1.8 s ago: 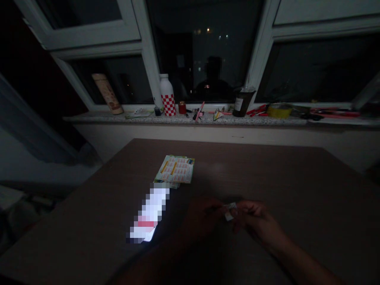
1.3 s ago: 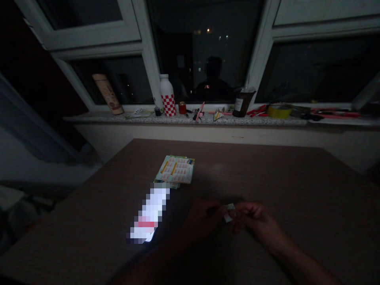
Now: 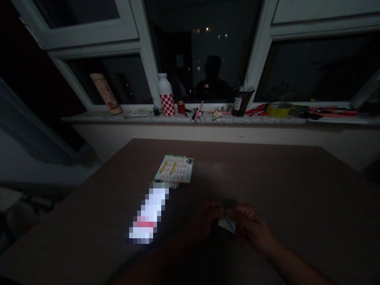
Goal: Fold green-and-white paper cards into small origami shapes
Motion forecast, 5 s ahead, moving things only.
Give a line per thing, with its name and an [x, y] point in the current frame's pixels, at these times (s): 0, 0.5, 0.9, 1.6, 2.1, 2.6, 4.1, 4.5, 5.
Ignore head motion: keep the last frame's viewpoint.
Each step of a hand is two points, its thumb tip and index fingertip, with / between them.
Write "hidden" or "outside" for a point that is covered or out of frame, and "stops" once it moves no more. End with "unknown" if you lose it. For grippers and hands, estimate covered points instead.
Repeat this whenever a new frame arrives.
small folded green-and-white origami: [227, 223] [226, 215] [216, 202] [228, 208] [231, 227] [230, 218] [226, 217] [228, 217] [234, 208]
left hand: [224, 211]/[222, 220] [222, 206]/[219, 216] [213, 195]/[212, 205] [225, 207]/[226, 215] [229, 217]/[226, 226] [225, 211]/[224, 220] [222, 212]/[223, 213] [220, 208]/[221, 211] [221, 209]/[221, 212]
right hand: [229, 209]/[234, 229] [226, 209]/[230, 231] [221, 221]/[225, 211] [228, 211]/[225, 211] [228, 212]/[233, 224] [235, 205]/[238, 225] [229, 214]/[225, 218] [232, 209]/[230, 215] [243, 196]/[240, 197]

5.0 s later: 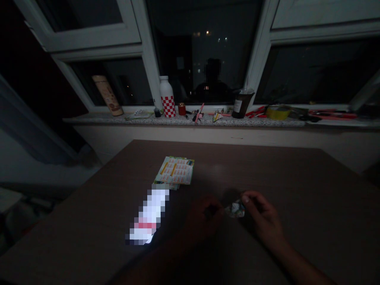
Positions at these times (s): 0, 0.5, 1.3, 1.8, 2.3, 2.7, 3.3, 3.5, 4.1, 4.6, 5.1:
small folded green-and-white origami: [235, 210] [243, 219] [238, 225] [238, 227] [225, 205] [223, 203] [223, 203] [224, 205] [226, 214] [223, 218] [217, 215]
left hand: [222, 211]/[222, 214] [240, 240]/[241, 237] [242, 234]/[247, 235] [236, 226]/[239, 225] [222, 203]/[225, 209] [222, 203]/[222, 206] [221, 202]/[223, 207] [222, 203]/[224, 207] [226, 206]/[224, 215] [225, 212]/[223, 216] [223, 210]/[223, 216]
right hand: [244, 198]/[241, 199] [246, 199]/[246, 201] [240, 207]/[237, 204] [239, 208]/[237, 204] [227, 199]/[224, 199] [225, 199]/[223, 206] [224, 203]/[225, 212] [226, 204]/[226, 214] [229, 204]/[231, 218] [229, 210]/[230, 221] [231, 218]/[230, 198]

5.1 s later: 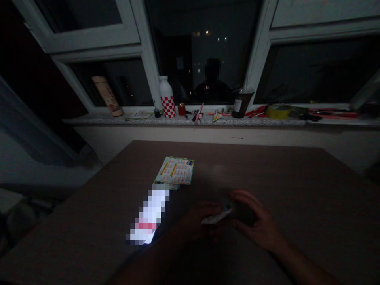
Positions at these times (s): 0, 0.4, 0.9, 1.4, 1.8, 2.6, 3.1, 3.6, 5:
small folded green-and-white origami: [217, 215] [224, 215] [228, 216] [227, 214] [229, 215] [225, 211] [226, 212] [230, 220] [227, 215]
left hand: [223, 211]/[223, 216] [220, 209]/[223, 212] [226, 219]/[225, 227] [224, 213]/[226, 217] [225, 216]/[227, 214] [210, 214]/[213, 211] [226, 213]/[227, 223] [231, 222]/[226, 228] [225, 207]/[223, 212]
right hand: [232, 219]/[230, 198] [235, 219]/[229, 221] [233, 220]/[229, 222] [235, 217]/[230, 218] [234, 219]/[228, 220] [241, 214]/[235, 215] [234, 212]/[232, 217] [230, 210]/[232, 216] [228, 213]/[234, 220]

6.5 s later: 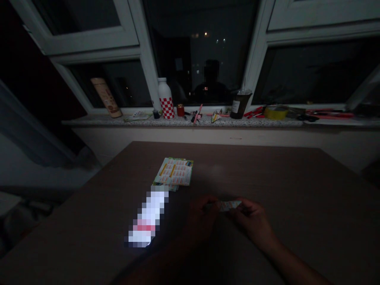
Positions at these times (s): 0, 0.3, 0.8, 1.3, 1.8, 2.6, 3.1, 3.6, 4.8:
small folded green-and-white origami: [229, 206] [226, 213] [227, 224] [224, 214] [228, 229] [226, 209] [231, 208] [225, 210] [221, 207]
left hand: [218, 202]/[220, 208] [224, 214]/[224, 219] [229, 217]/[224, 228] [224, 212]/[222, 221] [229, 221]/[224, 231] [226, 217]/[227, 213] [226, 211]/[227, 211] [221, 210]/[225, 202] [219, 206]/[215, 197]
right hand: [228, 209]/[233, 215] [230, 207]/[232, 212] [230, 207]/[229, 216] [231, 202]/[228, 200] [230, 205]/[232, 217] [225, 208]/[222, 211] [229, 206]/[223, 202] [227, 209]/[224, 194] [226, 207]/[228, 204]

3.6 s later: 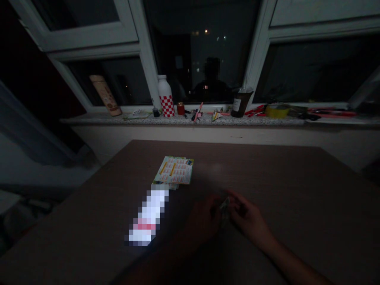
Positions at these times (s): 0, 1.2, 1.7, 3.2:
small folded green-and-white origami: [225, 209] [221, 206] [221, 209] [204, 180]
left hand: [221, 209]/[225, 202] [219, 205]/[215, 196] [219, 206]/[216, 197] [205, 185]/[207, 185]
right hand: [228, 208]/[225, 193] [227, 206]/[228, 203] [223, 216]/[213, 205] [209, 183]/[206, 187]

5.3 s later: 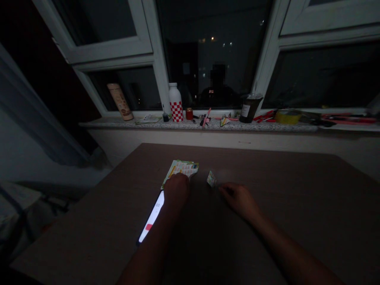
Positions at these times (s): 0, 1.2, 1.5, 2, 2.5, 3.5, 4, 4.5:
flat green-and-white paper card: [186, 169] [241, 220] [242, 223] [236, 215] stops
left hand: [187, 179]/[186, 184] [234, 211]/[231, 209] [234, 213]/[234, 212] [228, 206]/[229, 210] stops
right hand: [221, 189]/[218, 191] [241, 216]/[235, 204] [243, 217]/[236, 202] [240, 210]/[237, 200] stops

